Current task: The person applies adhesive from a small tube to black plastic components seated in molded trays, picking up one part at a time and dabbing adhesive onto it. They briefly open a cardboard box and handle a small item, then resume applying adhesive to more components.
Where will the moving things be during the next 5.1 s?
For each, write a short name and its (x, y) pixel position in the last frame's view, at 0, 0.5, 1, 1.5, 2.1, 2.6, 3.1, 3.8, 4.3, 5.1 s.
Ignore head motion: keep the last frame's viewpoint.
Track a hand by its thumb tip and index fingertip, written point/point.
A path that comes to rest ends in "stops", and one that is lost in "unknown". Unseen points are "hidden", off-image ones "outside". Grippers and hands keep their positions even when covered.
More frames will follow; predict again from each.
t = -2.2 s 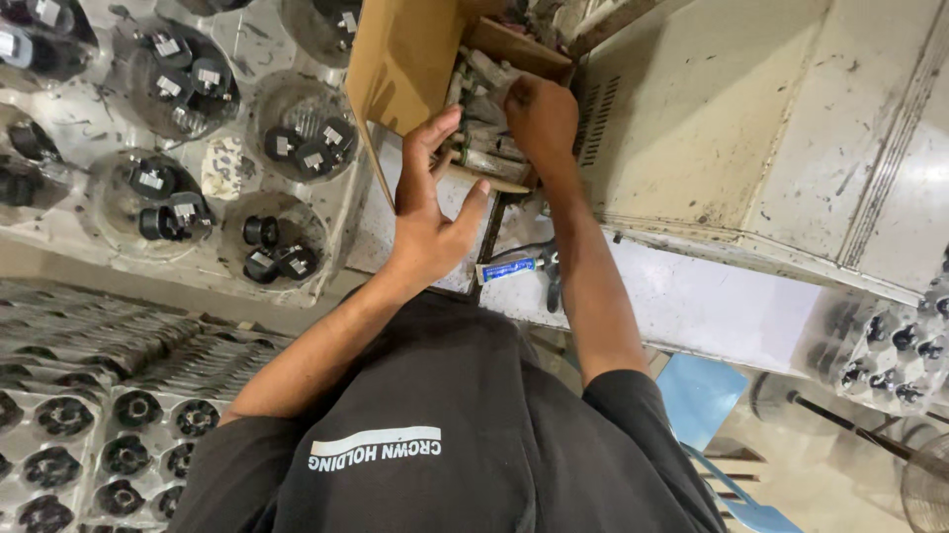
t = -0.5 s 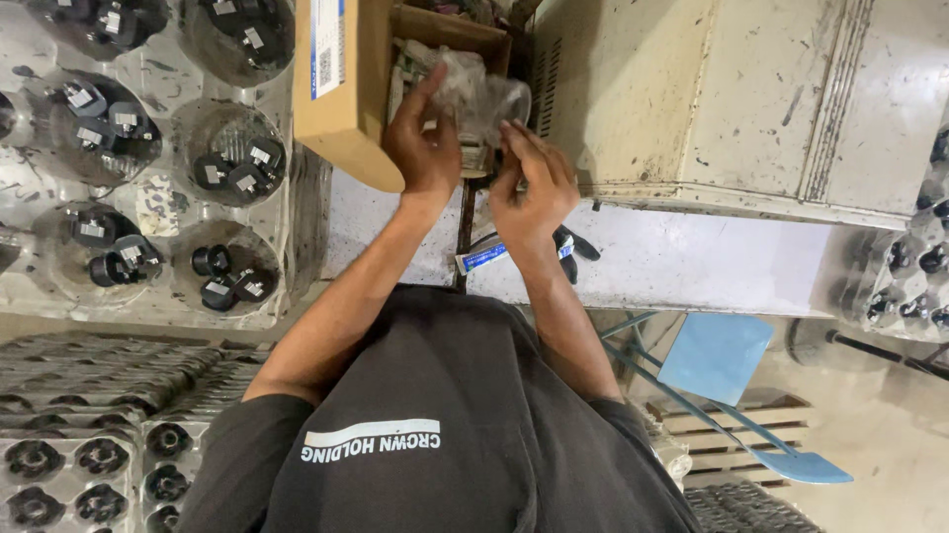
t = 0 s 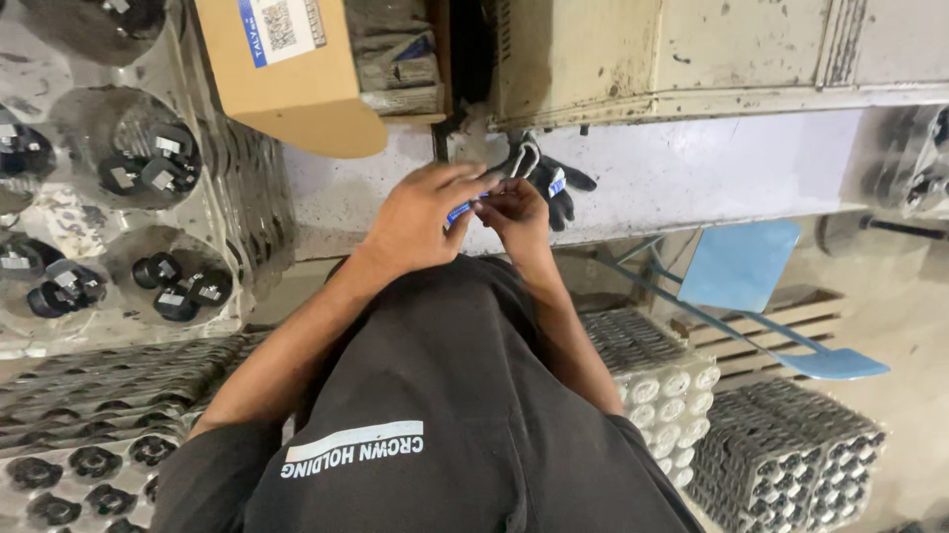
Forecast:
small translucent nozzle: hidden (428, 225) (442, 242) (540, 256) (607, 234) (604, 231) hidden hidden hidden (642, 258)
small blade with tan grip: hidden hidden hidden (592, 212) (619, 239) (605, 234) (603, 236) (598, 229) (601, 231) (614, 226)
left hand: (466, 210)/(489, 175) (423, 229)/(428, 216) (437, 247)/(434, 236) (541, 254)/(536, 243) (611, 224)/(611, 224) (607, 224)/(608, 224) (603, 224)/(603, 224) (602, 226)/(607, 223) (608, 223)/(609, 221) (618, 254)/(647, 251)
right hand: (473, 201)/(486, 186) (469, 208)/(480, 199) (428, 134)/(450, 118) (596, 200)/(597, 186) (624, 228)/(635, 217) (614, 234)/(621, 224) (610, 234)/(617, 222) (611, 234)/(614, 220) (611, 238)/(612, 219) (617, 221)/(626, 207)

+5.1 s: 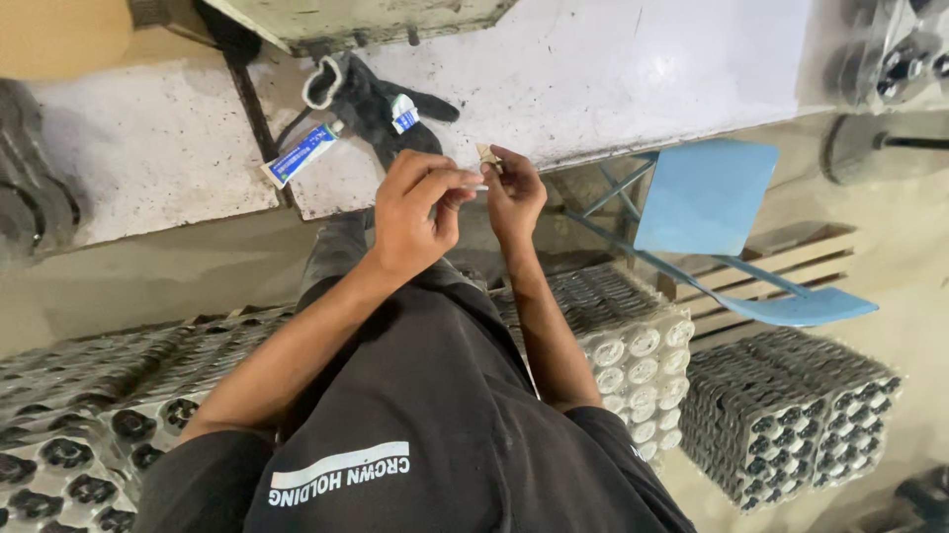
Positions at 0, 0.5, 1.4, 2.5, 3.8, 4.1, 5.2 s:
full blue and white adhesive tube: (300, 154) (300, 154) (381, 201) (360, 340) (413, 320) (404, 326) (354, 366)
small translucent nozzle: (477, 187) (316, 212) (336, 228) hidden hidden hidden (302, 333)
small blade with tan grip: (488, 157) (276, 136) (242, 112) stops
left hand: (454, 186)/(474, 176) (316, 211)/(309, 209) (368, 229)/(333, 227) (302, 355)/(301, 344) (296, 275)/(303, 286) (268, 220)/(291, 233) (310, 341)/(315, 334)
right hand: (480, 148)/(489, 130) (250, 138)/(243, 96) (349, 208)/(351, 200) (317, 326)/(332, 357) (383, 321)/(396, 311) (371, 328)/(387, 318) (305, 386)/(324, 364)

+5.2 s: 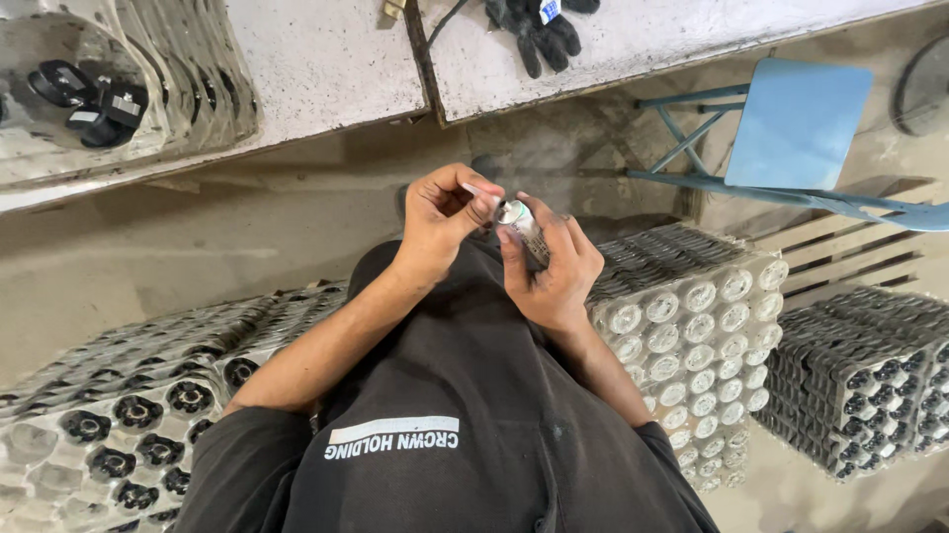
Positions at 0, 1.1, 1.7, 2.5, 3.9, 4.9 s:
full blue and white adhesive tube: (525, 231) (490, 255) (508, 257) (689, 165) outside hidden
crumpled adhesive tube with dark nozzle: (550, 9) (550, 9) (550, 9) outside outside outside
small translucent nozzle: (479, 192) (467, 197) (498, 192) (769, 94) outside hidden
left hand: (489, 198)/(488, 196) (452, 220)/(473, 131) (506, 203)/(524, 166) outside outside outside
right hand: (502, 226)/(526, 196) (491, 225)/(471, 230) (538, 204)/(493, 243) (765, 131)/(752, 125) outside outside

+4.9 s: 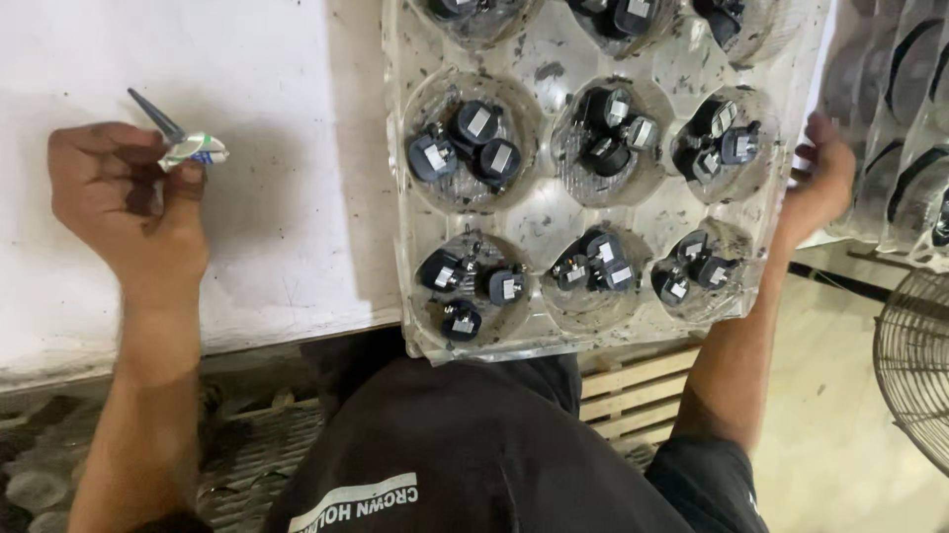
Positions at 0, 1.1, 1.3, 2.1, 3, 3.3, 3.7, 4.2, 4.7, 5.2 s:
crumpled adhesive tube with dark nozzle: (190, 148) (151, 193) (152, 186) (216, 194) (672, 351) (649, 338) (660, 321) (626, 369) (601, 378) (603, 389)
black plastic component: (497, 160) (497, 160) (497, 160) (497, 160) (497, 160) (481, 110) (512, 161) (494, 301) (514, 317) (524, 315)
left hand: (189, 160)/(148, 148) (157, 209)/(119, 214) (154, 206)/(118, 209) (221, 196)/(145, 210) (579, 315)/(586, 285) (457, 139)/(458, 93) (492, 203)/(489, 150) (514, 326)/(499, 257) (499, 325)/(516, 291) (515, 333)/(532, 285)
right hand: (809, 147)/(806, 131) (532, 331)/(528, 326) (538, 344)/(534, 341) (644, 258)/(640, 261) (660, 365)/(684, 325) (642, 345)/(668, 313) (648, 332)/(659, 293) (610, 382)/(611, 333) (572, 375)/(587, 350) (572, 370)/(591, 361)

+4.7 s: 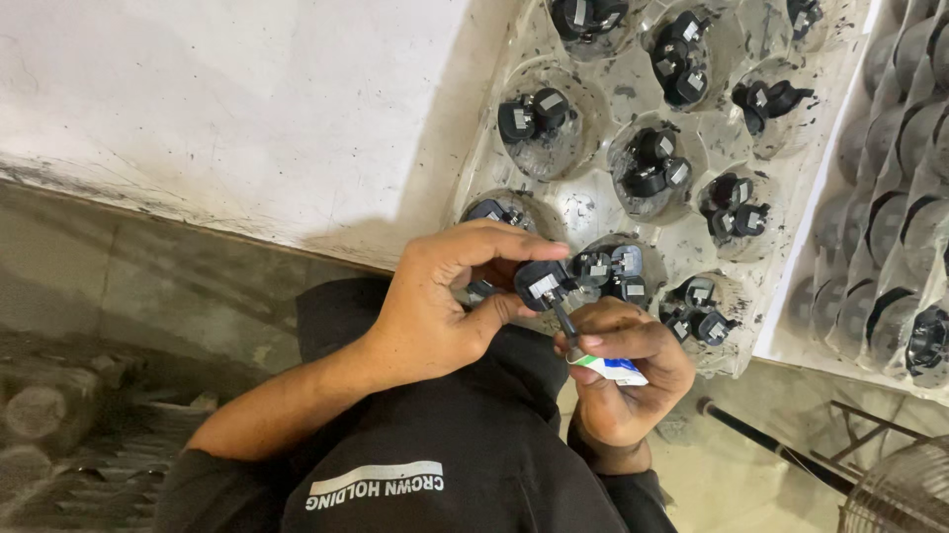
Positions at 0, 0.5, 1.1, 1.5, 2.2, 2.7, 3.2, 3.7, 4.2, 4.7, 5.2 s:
crumpled adhesive tube with dark nozzle: (605, 366) (604, 380) (598, 389) (642, 391) (621, 399) (613, 402) (686, 402) (672, 389) (650, 374) (666, 368) (661, 392)
black plastic component: (543, 284) (548, 293) (547, 288) (553, 318) (550, 330) (544, 327) (566, 148) stops
black plastic component: (550, 107) (550, 107) (550, 107) (550, 107) (550, 107) (550, 107) (551, 106) (552, 105) (553, 105) (609, 86) (539, 280)
left hand: (521, 299)/(556, 254) (531, 316)/(566, 263) (540, 321)/(564, 263) (543, 344)/(569, 294) (538, 348)/(565, 313) (525, 336)/(556, 311) (549, 177)/(565, 125) (541, 168)/(566, 126) (558, 121)/(522, 77) (588, 120)/(588, 69) (554, 300)/(552, 251)
right hand: (578, 359)/(594, 346) (576, 361)/(595, 357) (580, 361)/(591, 362) (629, 395)/(620, 365) (589, 372)/(582, 373) (594, 385)/(580, 373) (667, 390)/(662, 373) (655, 381)/(649, 357) (633, 366)/(625, 345) (654, 364)/(661, 340) (639, 371)/(636, 354)

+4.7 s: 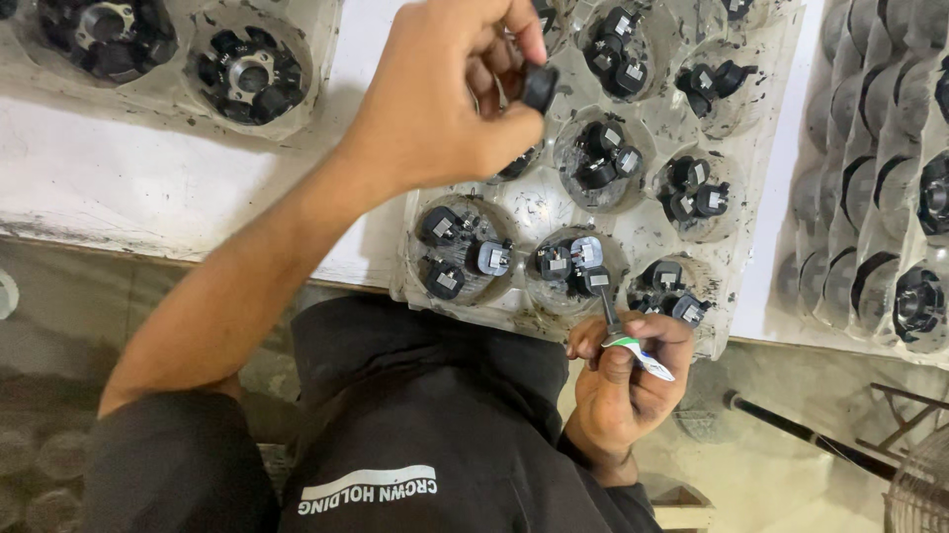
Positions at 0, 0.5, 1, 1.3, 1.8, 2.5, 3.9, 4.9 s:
crumpled adhesive tube with dark nozzle: (635, 354) (626, 377) (585, 375) (586, 376) (587, 382) (632, 382) (608, 391) (668, 379)
black plastic component: (538, 87) (493, 278) (514, 280) (519, 283) (520, 281) (527, 312) (516, 324) (495, 113)
left hand: (522, 121)/(512, 74) (513, 297)/(502, 249) (502, 297)/(528, 251) (506, 305)/(533, 254) (509, 305)/(531, 253) (520, 339)/(546, 289) (497, 333)/(529, 302) (469, 91)/(494, 90)
right hand: (621, 351)/(629, 327) (602, 358)/(601, 342) (565, 351)/(551, 347) (561, 357)/(553, 347) (563, 359)/(553, 351) (605, 374)/(607, 358) (582, 378)/(575, 369) (650, 376)/(645, 361)

